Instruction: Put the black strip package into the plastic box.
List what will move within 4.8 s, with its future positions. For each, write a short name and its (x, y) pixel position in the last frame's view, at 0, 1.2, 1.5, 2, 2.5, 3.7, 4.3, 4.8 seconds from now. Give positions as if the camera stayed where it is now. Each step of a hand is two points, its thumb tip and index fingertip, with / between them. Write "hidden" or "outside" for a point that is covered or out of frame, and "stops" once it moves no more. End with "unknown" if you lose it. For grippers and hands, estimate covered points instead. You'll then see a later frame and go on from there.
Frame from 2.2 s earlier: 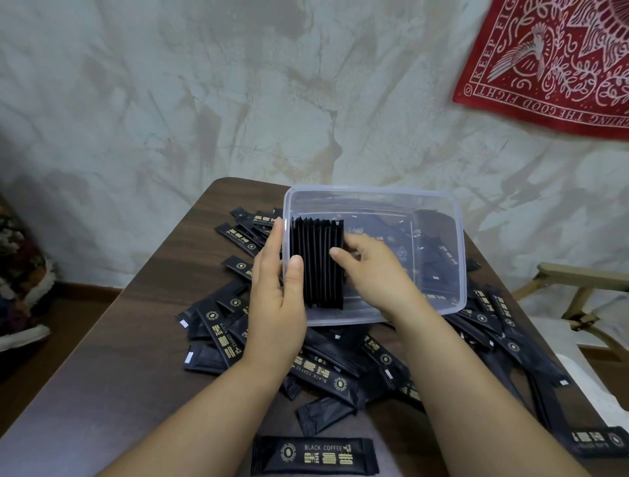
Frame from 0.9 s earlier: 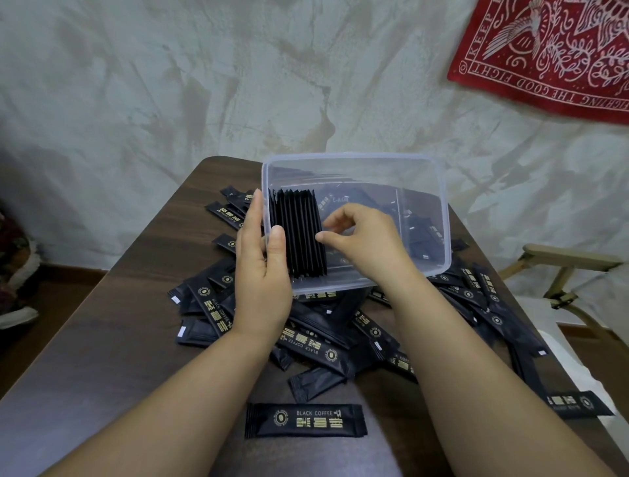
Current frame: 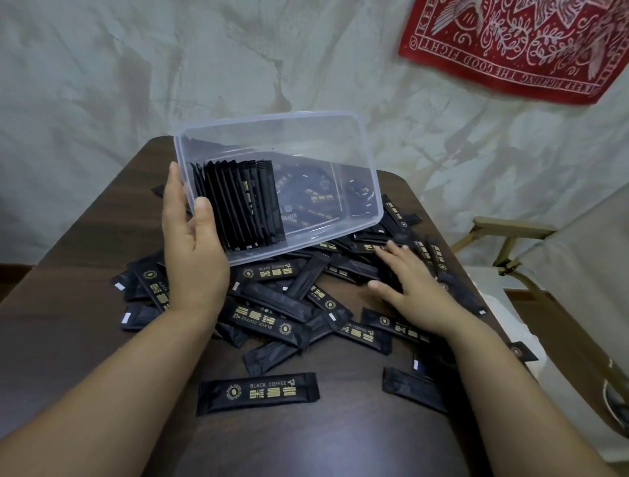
clear plastic box: (280, 184) (265, 175) (271, 181) (285, 186) (289, 189) (305, 197) (308, 198) (310, 200)
bunch of black coffee packets: (385, 266) (371, 268) (401, 231) (348, 252) (367, 222) (301, 211) (298, 213) (293, 214)
left hand: (195, 200)/(167, 163) (184, 198)/(150, 165) (190, 198)/(159, 163) (202, 199)/(177, 162) (211, 200)/(187, 161) (229, 207)/(208, 163) (230, 207)/(210, 165) (232, 208)/(212, 166)
right hand: (368, 283)/(373, 246) (345, 278)/(345, 258) (364, 236)/(371, 229) (320, 258)/(324, 235) (342, 203)/(340, 195) (273, 196)/(276, 187) (273, 203)/(278, 186) (269, 200)/(289, 184)

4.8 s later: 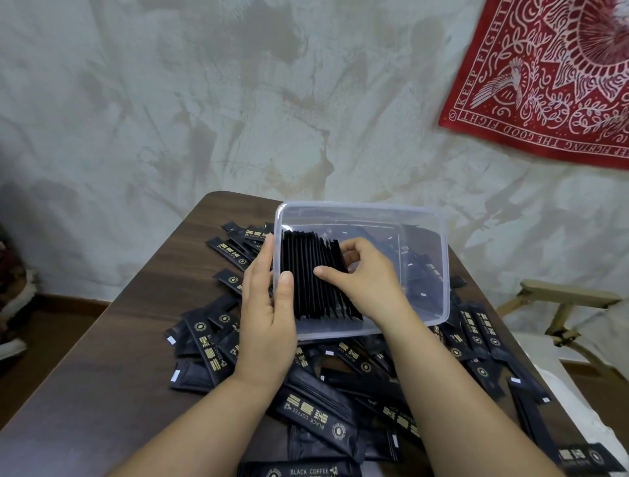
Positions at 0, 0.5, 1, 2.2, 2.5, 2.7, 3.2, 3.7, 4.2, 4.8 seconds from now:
clear plastic box: (361, 270) (358, 268) (346, 259) (338, 255) (339, 256) (339, 256) (340, 256) (336, 254) (340, 256) (345, 262)
bunch of black coffee packets: (339, 278) (337, 275) (327, 272) (320, 274) (321, 275) (322, 276) (321, 276) (318, 273) (324, 275) (327, 277)
bunch of black coffee packets: hidden hidden (317, 416) (338, 415) (337, 416) (339, 413) (353, 406) (374, 358) (398, 366) (383, 346)
black coffee packet: (300, 470) (300, 470) (300, 470) (308, 430) (308, 432) (310, 421) (324, 412) hidden hidden hidden
left hand: (285, 274)/(271, 235) (282, 273)/(268, 233) (271, 262)/(256, 225) (262, 264)/(242, 229) (265, 264)/(244, 231) (265, 265)/(244, 230) (264, 264)/(245, 231) (259, 264)/(239, 229) (262, 264)/(244, 231) (267, 266)/(252, 231)
right hand: (316, 263)/(336, 248) (332, 273)/(338, 263) (354, 266)/(356, 255) (308, 449)/(305, 356) (305, 469)/(316, 363) (308, 443)/(312, 381) (326, 419)/(317, 389) (357, 340)/(350, 329) (368, 351)/(365, 336) (350, 325)/(350, 318)

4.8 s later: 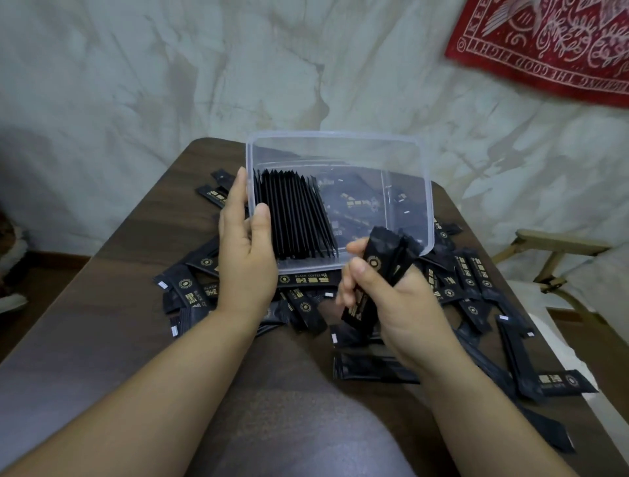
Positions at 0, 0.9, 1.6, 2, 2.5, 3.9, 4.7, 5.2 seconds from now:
clear plastic box: (340, 200) (351, 204) (353, 205) (346, 202) (359, 207) (399, 223) (374, 205) (363, 203)
bunch of black coffee packets: (378, 277) (365, 219) (342, 221) (340, 213) (359, 222) (403, 247) (379, 227) (366, 225)
bunch of black coffee packets: hidden hidden hidden hidden hidden (419, 345) (408, 335) (393, 341)
black coffee packet: (378, 369) (378, 369) (378, 369) (378, 369) (378, 369) (378, 369) (370, 383) (372, 391)
left hand: (258, 205)/(240, 166) (273, 207)/(256, 164) (271, 206)/(256, 165) (263, 199)/(247, 162) (275, 207)/(260, 168) (321, 219)/(306, 185) (295, 206)/(277, 171) (285, 201)/(268, 170)
right hand: (345, 260)/(344, 254) (348, 210)/(361, 192) (338, 206)/(341, 197) (354, 206)/(354, 186) (457, 282)/(474, 262) (485, 445)/(479, 340) (406, 394)/(406, 293) (383, 359)/(390, 279)

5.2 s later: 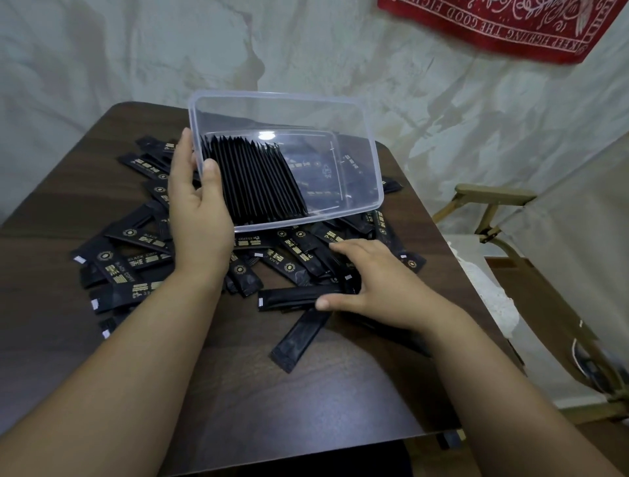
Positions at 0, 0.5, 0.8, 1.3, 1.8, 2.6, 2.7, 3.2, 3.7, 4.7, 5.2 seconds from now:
clear plastic box: (288, 159) (292, 161) (281, 155) (280, 159) (289, 161) (294, 163) (297, 163) (300, 161) (304, 165) stops
bunch of black coffee packets: (329, 293) (319, 265) (324, 257) (345, 214) (373, 205) (316, 156) (318, 161) (319, 173) (321, 173) (331, 170) (334, 172)
black coffee packet: (301, 337) (299, 316) stops
left hand: (202, 161)/(182, 127) (208, 163)/(185, 130) (195, 159)/(172, 125) (195, 156)/(171, 121) (207, 162)/(187, 123) (211, 160)/(194, 120) (213, 160)/(194, 117) (220, 157)/(203, 114) (219, 164)/(206, 122) stops
right hand: (314, 308)/(324, 236) (307, 276)/(313, 227) (316, 267)/(324, 237) (340, 195)/(338, 202) (363, 182)/(355, 193) (306, 141)/(315, 144) (306, 152)/(315, 151) (305, 161)/(315, 161) (308, 164)/(311, 157) (321, 158)/(320, 151) (324, 159)/(326, 166)

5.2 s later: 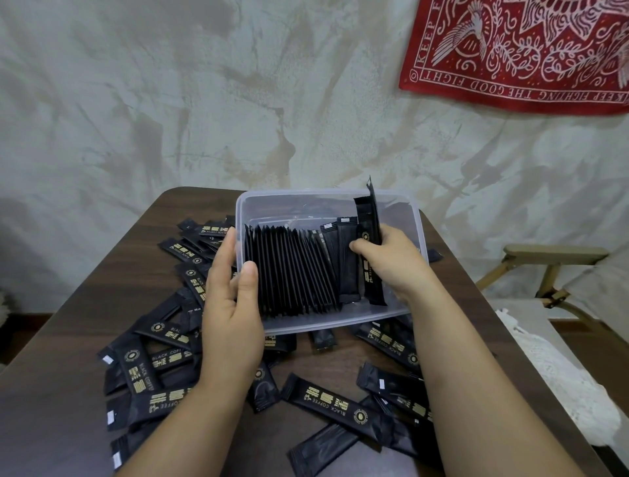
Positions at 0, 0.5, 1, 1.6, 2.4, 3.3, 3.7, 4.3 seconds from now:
bunch of black coffee packets: (365, 251) (365, 250) (369, 251) (367, 252) (353, 255) (343, 261) (350, 255) (354, 254)
right hand: (352, 241)/(355, 246) (358, 232)/(356, 232) (358, 240)/(348, 234) (354, 240)/(352, 241) (340, 247)/(343, 245) (322, 274)/(326, 247) (329, 253)/(330, 249) (335, 251)/(344, 245)

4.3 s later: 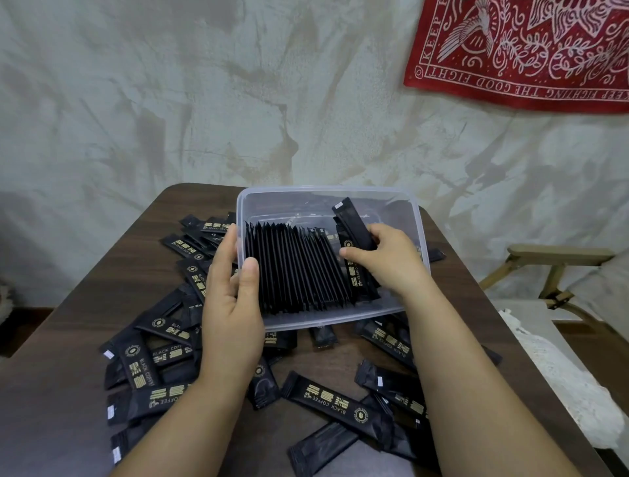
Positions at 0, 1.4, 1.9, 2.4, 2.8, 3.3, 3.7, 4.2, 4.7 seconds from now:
clear plastic box: (334, 256) (333, 255) (333, 255) (308, 233) (315, 243) (302, 241) (306, 241) stops
bunch of black coffee packets: (356, 252) (353, 266) (351, 266) (332, 242) (343, 257) (331, 255) stops
bunch of black coffee packets: hidden hidden hidden (434, 315) (434, 315) (413, 309) (412, 323) (409, 319) (422, 319)
black coffee packet: hidden hidden hidden (441, 451) (441, 451) outside outside outside outside
left hand: (247, 260)/(235, 224) (246, 260)/(234, 222) (245, 260)/(232, 223) (217, 250)/(197, 214) (226, 253)/(210, 220) (215, 254)/(196, 223) (220, 252)/(203, 220) (221, 251)/(200, 218) (224, 253)/(207, 219)
right hand: (338, 248)/(346, 243) (340, 244)/(347, 243) (337, 243)/(338, 238) (416, 241)/(409, 231) (432, 368)/(446, 329) (374, 324)/(394, 291) (381, 320)/(414, 285) (380, 339)/(407, 285) (389, 322)/(398, 309)

